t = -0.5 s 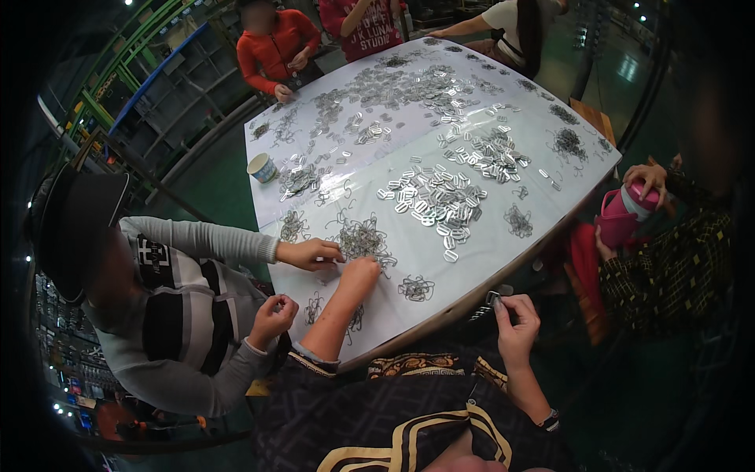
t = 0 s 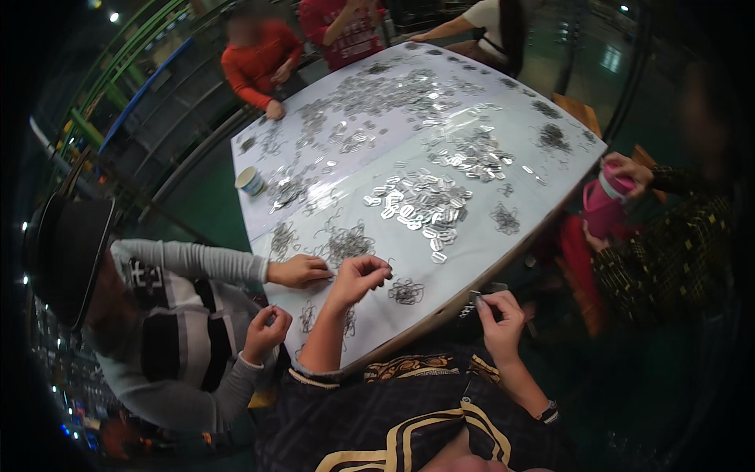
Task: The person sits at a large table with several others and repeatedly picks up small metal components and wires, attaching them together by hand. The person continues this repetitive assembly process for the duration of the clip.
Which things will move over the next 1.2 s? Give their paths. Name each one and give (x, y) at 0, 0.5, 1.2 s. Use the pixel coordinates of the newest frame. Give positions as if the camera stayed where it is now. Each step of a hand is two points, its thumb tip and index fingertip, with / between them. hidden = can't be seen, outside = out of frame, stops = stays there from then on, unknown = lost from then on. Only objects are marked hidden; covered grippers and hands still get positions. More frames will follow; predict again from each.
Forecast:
bunch of small metal buckles: (472, 303) (481, 308) (499, 307)
small bent wire clip: (388, 269) (485, 294) (505, 298)
left hand: (388, 273)/(388, 272) (481, 296)/(479, 290) (496, 295)/(496, 291)
right hand: (480, 303)/(481, 299) (488, 306)/(491, 300) (500, 308)/(504, 304)

